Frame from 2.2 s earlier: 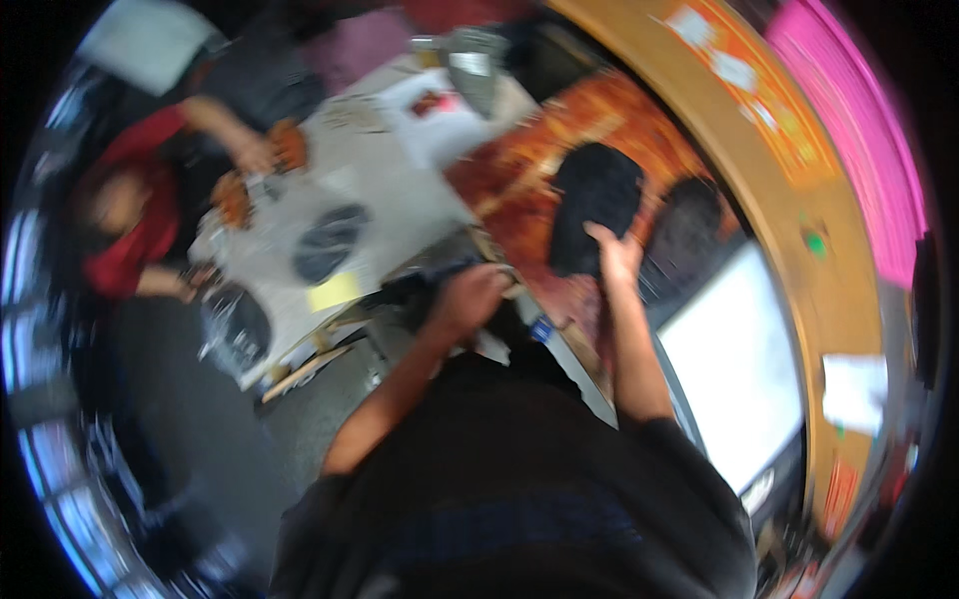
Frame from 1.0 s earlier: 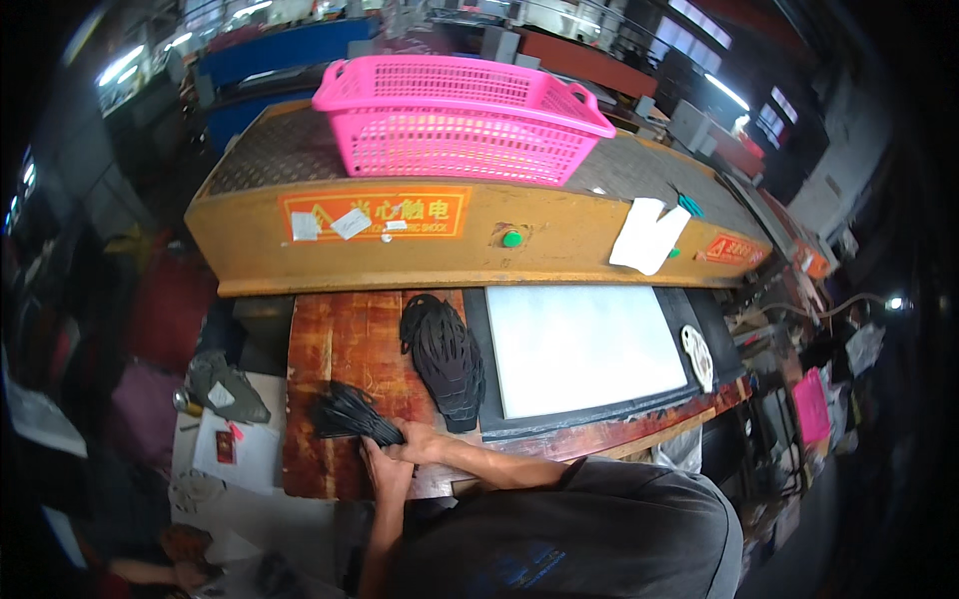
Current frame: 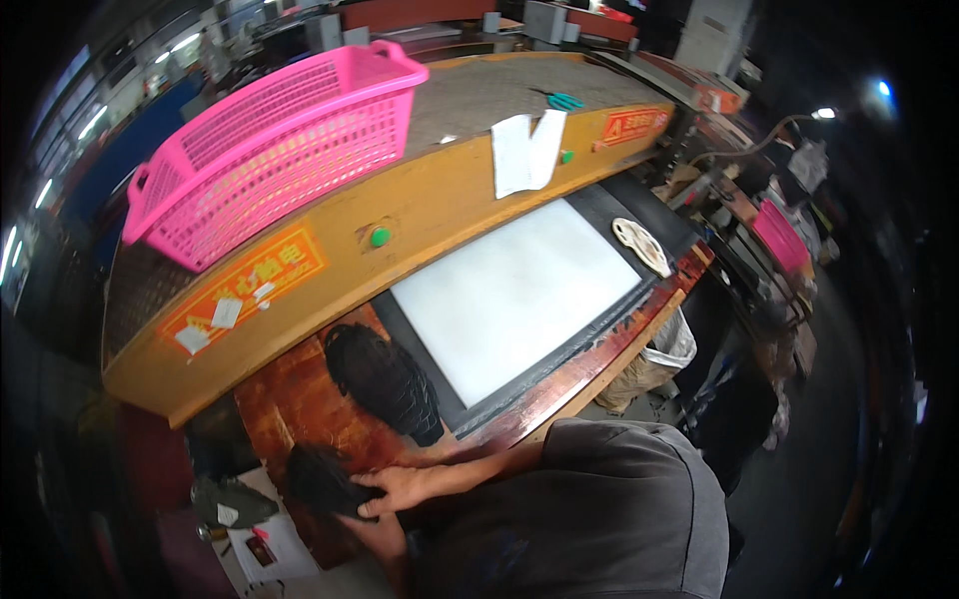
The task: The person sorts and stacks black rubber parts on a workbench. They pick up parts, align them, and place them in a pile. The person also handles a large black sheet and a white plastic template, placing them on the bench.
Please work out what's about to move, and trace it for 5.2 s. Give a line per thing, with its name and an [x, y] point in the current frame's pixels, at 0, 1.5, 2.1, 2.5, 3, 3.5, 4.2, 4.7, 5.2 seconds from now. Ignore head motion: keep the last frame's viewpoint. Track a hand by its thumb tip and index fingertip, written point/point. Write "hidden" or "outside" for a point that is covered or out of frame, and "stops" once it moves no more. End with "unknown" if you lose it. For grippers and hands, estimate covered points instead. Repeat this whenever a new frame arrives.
stack of black slotted rubber parts: [330, 484] [355, 468] [342, 459] [356, 438] [345, 463] [346, 428] [383, 454] stops
left hand: [370, 494]/[331, 492] [394, 485]/[375, 475] [396, 465]/[359, 472] [402, 455]/[360, 462] [329, 487]/[309, 465] [359, 461]/[334, 457] [361, 458]/[381, 457] [370, 449]/[378, 445] [372, 444]/[378, 440]
right hand: [364, 509]/[358, 476] [394, 476]/[386, 472] [369, 471]/[368, 454] [374, 440]/[370, 434] [382, 454]/[355, 433] [378, 439]/[359, 422] [390, 456]/[388, 448] [398, 456]/[397, 453] [397, 457]/[397, 456]

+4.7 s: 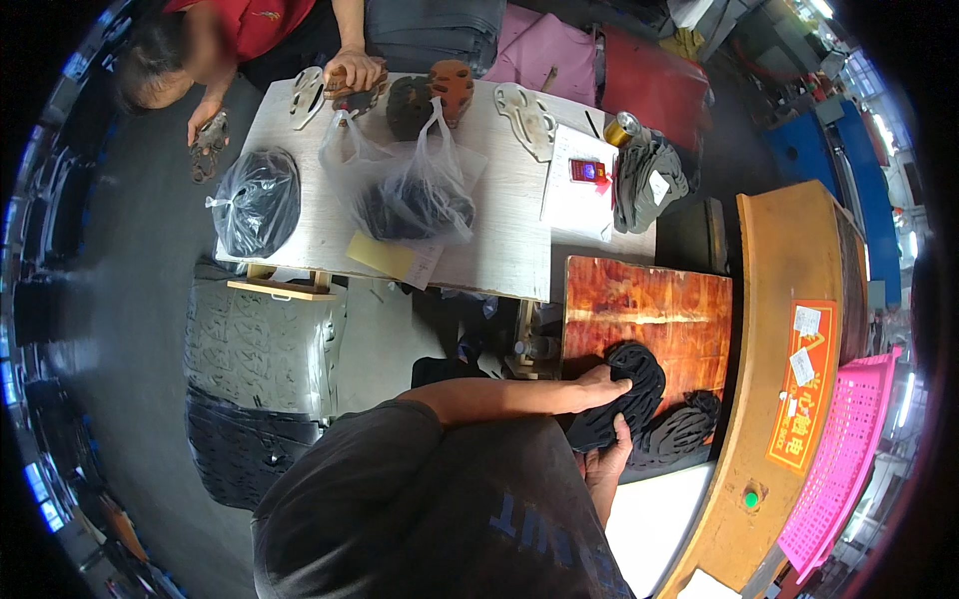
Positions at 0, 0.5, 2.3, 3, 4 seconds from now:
stack of black slotted rubber parts: [622, 394] [623, 394] [652, 403] [622, 394] [622, 379]
left hand: [631, 383]/[617, 376] [631, 385]/[619, 378] [675, 373]/[669, 375] [630, 381]/[612, 378] [569, 374]/[562, 383]
right hand: [621, 417]/[612, 403] [622, 416]/[611, 402] [646, 419]/[649, 402] [636, 413]/[626, 394] [638, 400]/[626, 383]

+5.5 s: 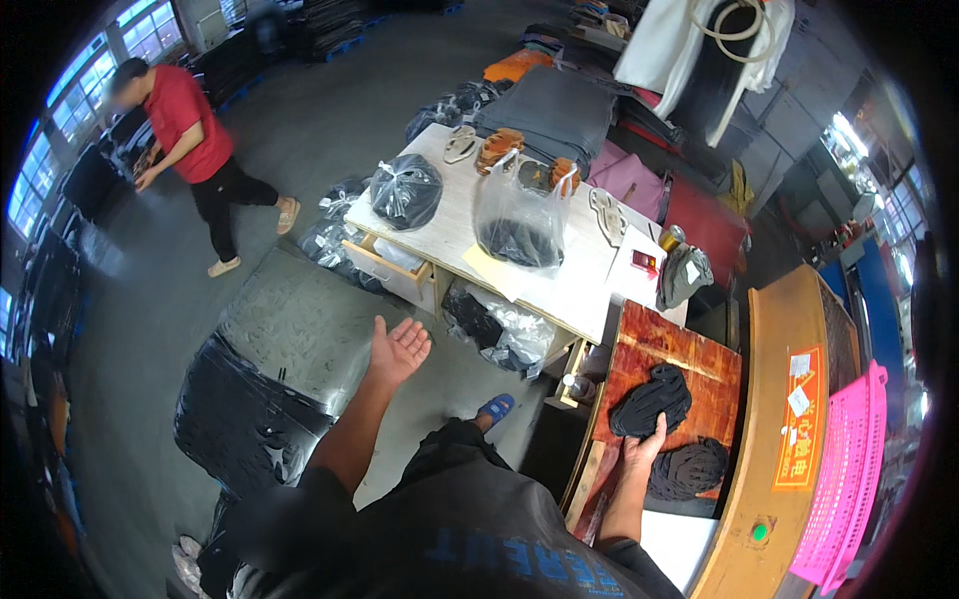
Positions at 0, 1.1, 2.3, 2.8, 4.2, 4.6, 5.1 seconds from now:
stack of black slotted rubber parts: [652, 403] [641, 408] [626, 406] [582, 524] [573, 542] [563, 555] [560, 553]
left hand: [378, 317]/[411, 322] [638, 371]/[622, 395] [653, 439]/[626, 457] [620, 538]/[583, 556] [594, 544]/[583, 545] [581, 555]/[573, 555] [587, 549]/[572, 544]
right hand: [664, 414]/[655, 400] [647, 412]/[640, 414] [359, 560]/[343, 569] [543, 545]/[552, 542] [565, 534]/[580, 537] [555, 547]/[570, 547] [547, 552]/[566, 549]

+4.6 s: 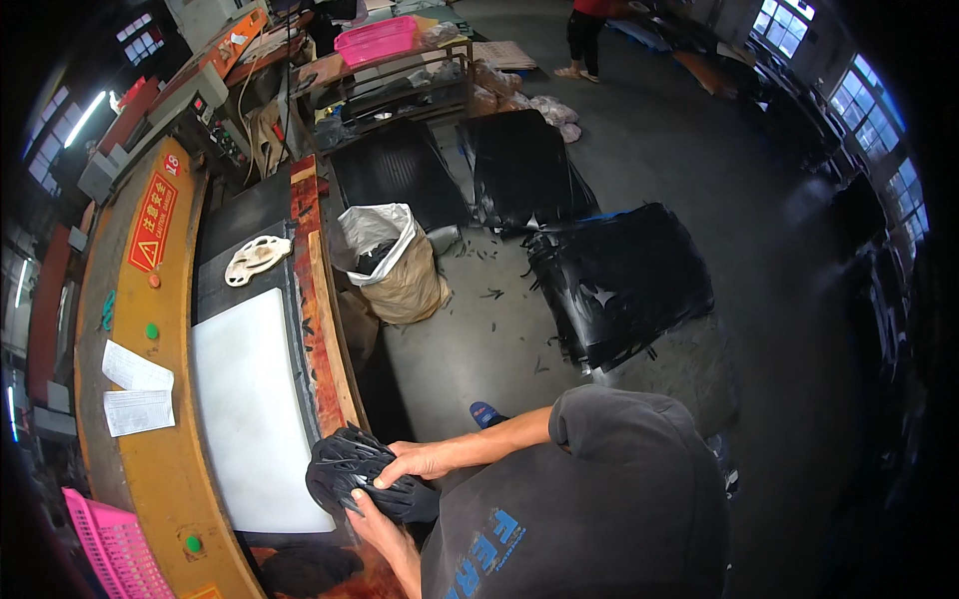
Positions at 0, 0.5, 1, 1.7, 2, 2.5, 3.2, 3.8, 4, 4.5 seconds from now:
stack of black slotted rubber parts: [364, 478] [369, 479] [379, 406] [389, 396] [387, 411] [360, 493] [347, 472] [385, 393] [366, 427] [349, 531]
left hand: [352, 492]/[352, 477] [354, 502]/[364, 488] [248, 503]/[257, 485] [402, 463]/[427, 414] outside unknown
right hand: [382, 487]/[363, 484] [385, 480]/[365, 481] [400, 411]/[374, 407] [408, 400]/[382, 393] [408, 411]/[390, 406] [366, 478]/[353, 488] [370, 465]/[353, 467] [403, 399]/[379, 394] [383, 426]/[359, 425] [353, 523]/[344, 524]

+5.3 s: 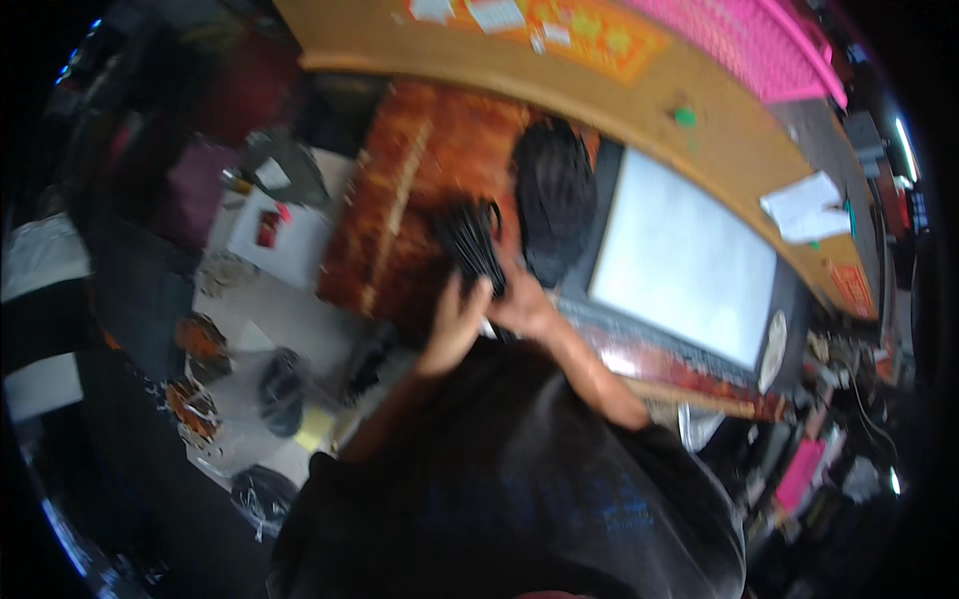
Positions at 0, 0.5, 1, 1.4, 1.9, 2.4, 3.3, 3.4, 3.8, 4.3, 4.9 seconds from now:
stack of black slotted rubber parts: [472, 247] [487, 255] [484, 253] [479, 252] [482, 253] [485, 255] [486, 254] stops
left hand: [485, 283]/[482, 269] [506, 326]/[498, 278] [489, 314]/[484, 288] stops
right hand: [475, 301]/[493, 241] [507, 310]/[503, 262] [504, 298]/[502, 258] [502, 292]/[499, 258] [505, 286]/[503, 257] [516, 282]/[520, 242] [504, 287]/[501, 264] [512, 283]/[510, 260] [498, 288]/[507, 263] [491, 286]/[506, 268] [512, 283]/[511, 255]

